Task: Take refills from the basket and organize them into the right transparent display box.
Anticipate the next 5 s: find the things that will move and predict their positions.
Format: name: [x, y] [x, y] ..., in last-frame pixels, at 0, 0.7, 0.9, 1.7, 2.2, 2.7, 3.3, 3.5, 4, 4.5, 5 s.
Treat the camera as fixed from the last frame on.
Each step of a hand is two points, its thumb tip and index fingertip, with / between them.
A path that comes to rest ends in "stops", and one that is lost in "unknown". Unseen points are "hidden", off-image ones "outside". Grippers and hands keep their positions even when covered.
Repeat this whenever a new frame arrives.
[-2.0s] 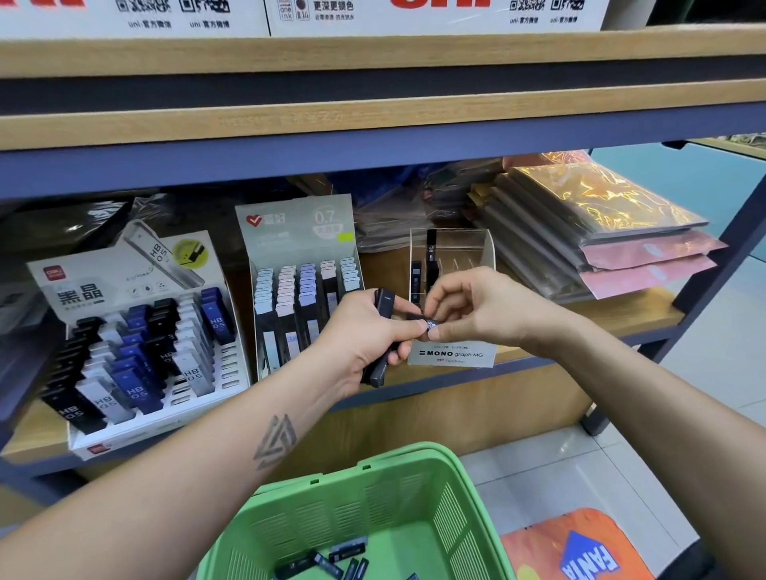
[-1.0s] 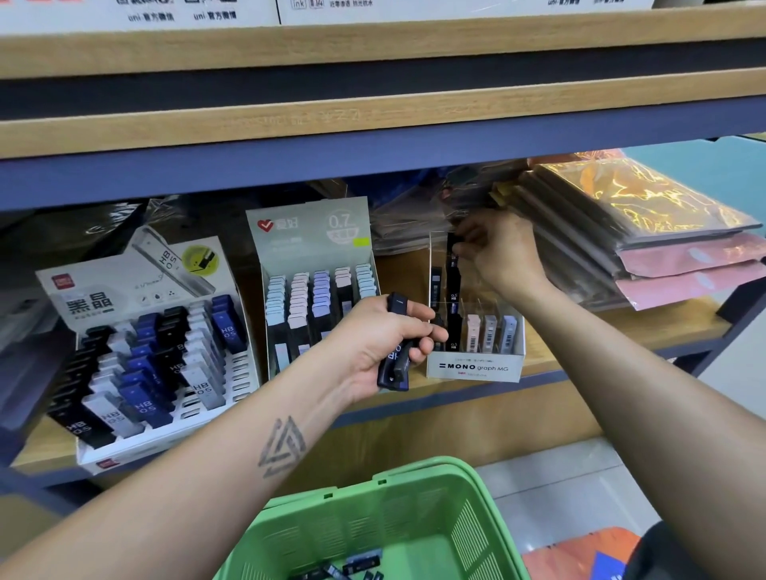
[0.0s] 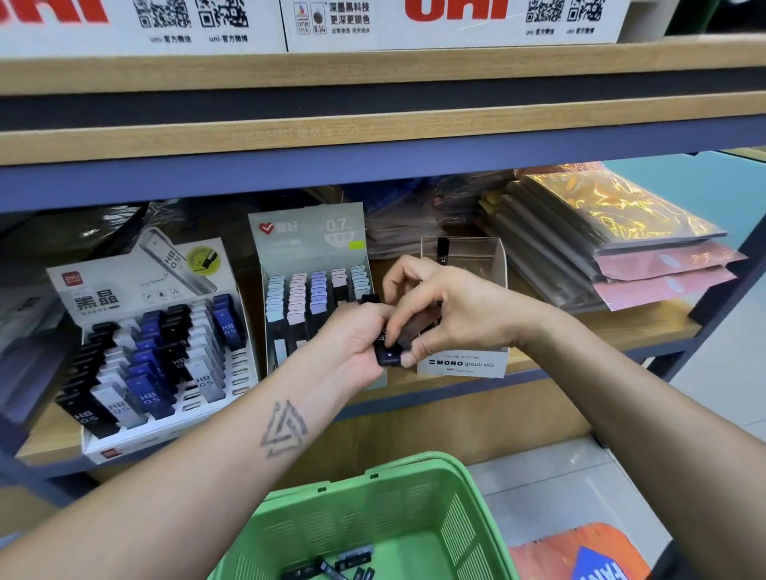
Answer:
small black refill case: hidden [439, 285] [448, 281] [455, 269] [428, 266] [435, 265] hidden hidden hidden hidden hidden
black HB 0.5 lead case: [383, 341] hidden hidden hidden hidden [387, 335] [389, 337] [403, 337] [412, 338] [334, 279] [259, 264]
blue HB 0.5 lead case: [392, 345] [388, 329] [385, 317] [385, 308] [375, 314] [378, 354] [379, 358] [394, 347] [393, 343] [310, 313] [194, 303]
left hand: [411, 324]/[416, 303] [427, 315]/[425, 310] [424, 296]/[417, 293] [429, 286]/[422, 294] [413, 300]/[413, 306] [425, 320]/[421, 318] [430, 324]/[428, 320] [415, 334]/[433, 327] [418, 335]/[438, 325] [339, 276]/[349, 267] [188, 264]/[197, 266]
right hand: [404, 355]/[384, 331] [455, 272]/[447, 258] [468, 289]/[463, 272] [450, 281]/[440, 265] [441, 253]/[429, 245] [437, 267]/[431, 249] [436, 273]/[433, 273] [434, 267]/[431, 268] [414, 303]/[408, 293] [341, 314]/[342, 301] [291, 271]/[288, 254]

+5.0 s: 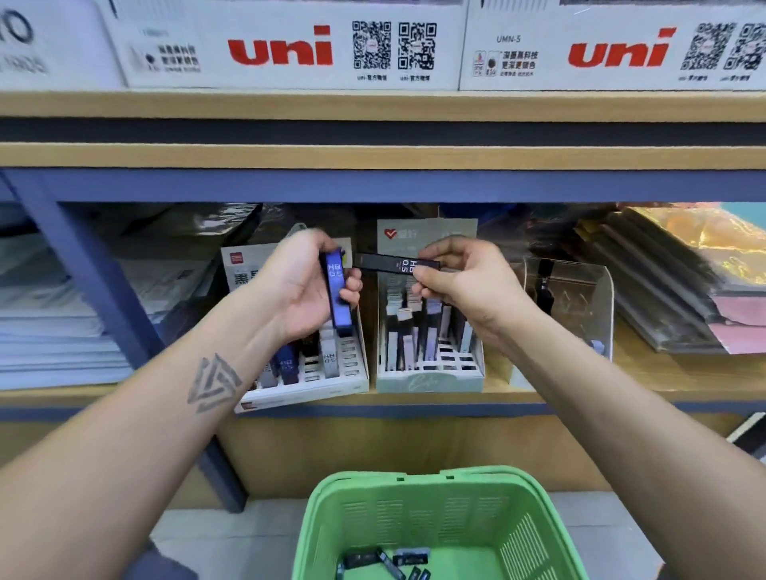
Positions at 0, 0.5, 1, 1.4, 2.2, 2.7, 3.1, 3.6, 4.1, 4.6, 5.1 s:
black HB 0.5 lead case: [399, 264] [340, 291] [331, 308] [298, 289] [285, 342] [285, 347] [285, 347] [285, 347] [285, 347] hidden hidden
blue HB 0.5 lead case: [337, 291] [297, 283] [298, 318] [278, 288] [268, 278] [315, 286] [338, 308] [340, 319] stops
left hand: [338, 258]/[344, 261] [297, 261]/[287, 255] [286, 296]/[285, 294] [263, 263]/[259, 265] [250, 258]/[249, 254] [303, 265]/[300, 255] [316, 304]/[325, 296] [316, 324]/[319, 316] [303, 321]/[317, 313] [379, 309]/[391, 298] [385, 307]/[395, 303]
right hand: [417, 273]/[417, 258] [353, 259]/[349, 251] [346, 280]/[335, 270] [319, 266]/[309, 260] [302, 324]/[290, 325] [305, 280]/[303, 242] [339, 293]/[326, 290] [345, 303]/[332, 298] [351, 295]/[331, 295] [397, 305]/[392, 302] [418, 304]/[410, 308]

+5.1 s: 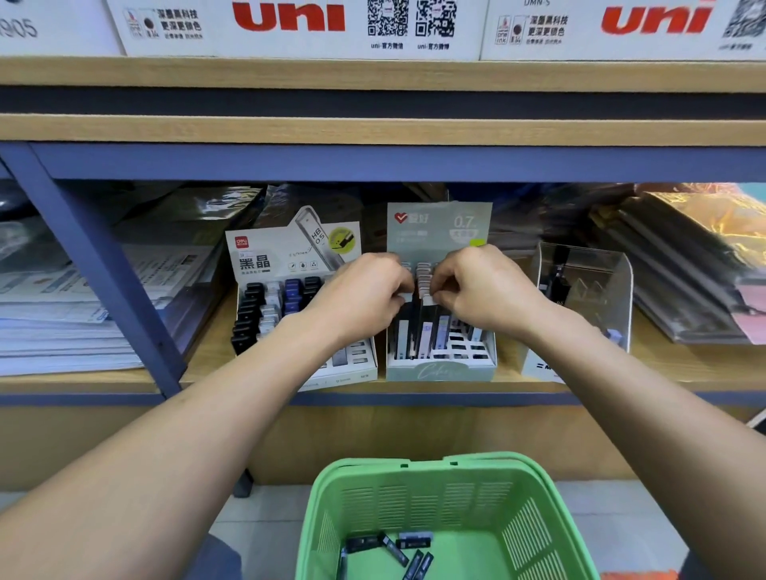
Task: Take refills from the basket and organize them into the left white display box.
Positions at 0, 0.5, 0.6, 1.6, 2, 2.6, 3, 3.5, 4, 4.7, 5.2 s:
bunch of blue and black refill cases: hidden hidden hidden hidden hidden hidden hidden outside outside [389, 573] [386, 574]
left hand: [403, 293]/[413, 290] [381, 328]/[395, 334] [394, 379]/[404, 387] outside outside outside/[422, 575] outside/[398, 556] outside outside [417, 570]/outside [416, 571]/outside
right hand: [438, 291]/[429, 295] [453, 319]/[438, 323] [457, 365]/[442, 370] outside outside/[456, 571] outside outside/[458, 538] outside/[481, 556] [440, 578]/[464, 537] outside/[414, 572] outside

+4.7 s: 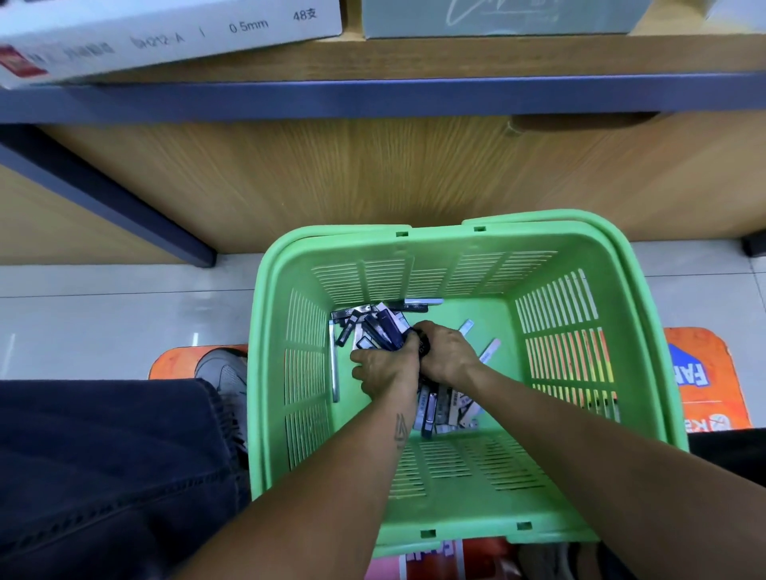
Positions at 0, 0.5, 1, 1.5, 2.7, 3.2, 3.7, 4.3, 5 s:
bunch of blue and black refill cases: [385, 334] [382, 335] [379, 335] [388, 355] [396, 364] [380, 231] hidden hidden hidden
black HB 0.5 lead case: hidden hidden hidden [459, 339] [471, 316] [554, 246] hidden hidden hidden
left hand: [417, 332]/[372, 355] [415, 333]/[378, 356] [405, 346]/[389, 355] [413, 361]/[396, 354] [424, 377]/[417, 358] [432, 243]/[431, 238] unknown
right hand: [416, 348]/[413, 332] [418, 358]/[399, 355] [411, 386]/[391, 374] [444, 345]/[432, 327] [447, 323]/[439, 318] [481, 210]/[471, 227] unknown

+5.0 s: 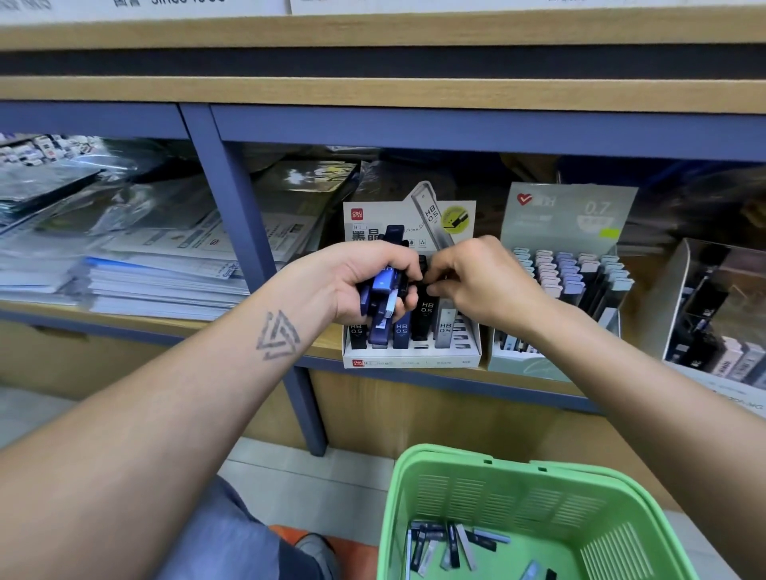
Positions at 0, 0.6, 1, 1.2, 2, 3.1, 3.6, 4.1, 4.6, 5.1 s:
bunch of blue and black refill cases: [384, 287] [393, 282] [434, 280] [462, 285] [671, 284] [657, 289] [633, 295] [682, 320] [689, 330] [689, 350]
small black refill case with blue label: hidden [430, 261] [477, 266] [526, 273] outside hidden hidden hidden hidden hidden
small pale lavender refill case: hidden hidden [466, 253] [500, 255] hidden hidden [707, 278] [761, 290] outside outside
small light blue refill case: hidden [400, 297] [444, 296] [476, 297] [690, 289] [675, 300] [644, 316] hidden hidden hidden
left hand: [416, 286]/[414, 282] [431, 283]/[432, 274] [479, 287]/[479, 283] [512, 284]/[512, 284] [708, 278]/[717, 270] [697, 288]/[707, 283] [687, 295]/[696, 299] [748, 329]/[754, 317] [744, 337]/[743, 337] [728, 351]/[723, 342]
right hand: [430, 286]/[421, 283] [447, 268]/[431, 242] [496, 261]/[489, 242] [556, 264]/[552, 245] outside [698, 260]/[690, 251] [730, 271]/[716, 253] [753, 306]/[731, 290] outside outside

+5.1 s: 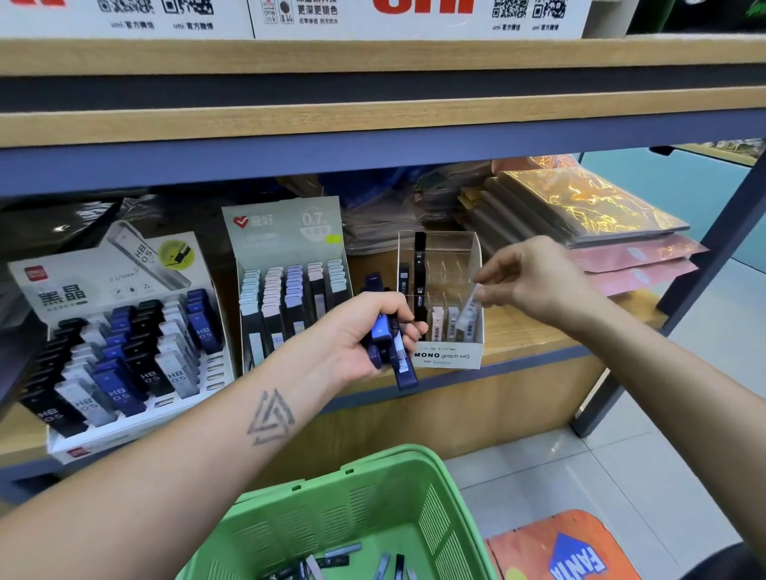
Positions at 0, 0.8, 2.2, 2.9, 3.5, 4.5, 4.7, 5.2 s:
small pale lavender refill case: [469, 310] [454, 325] hidden hidden [455, 323] hidden hidden hidden
small light blue refill case: hidden hidden [423, 307] [463, 312] [478, 316] hidden hidden hidden
left hand: [411, 324]/[408, 317] [399, 332]/[407, 319] [428, 333]/[421, 321] [427, 342]/[417, 326] [423, 342]/[417, 327] [418, 332]/[423, 329] [421, 345]/[421, 330] [439, 330]/[437, 331]
right hand: [477, 295]/[479, 284] [459, 309]/[453, 309] [432, 319]/[419, 283] [466, 295]/[469, 289] [487, 305]/[480, 296] [429, 317]/[417, 298] [413, 312]/[398, 299] [415, 310]/[419, 297]

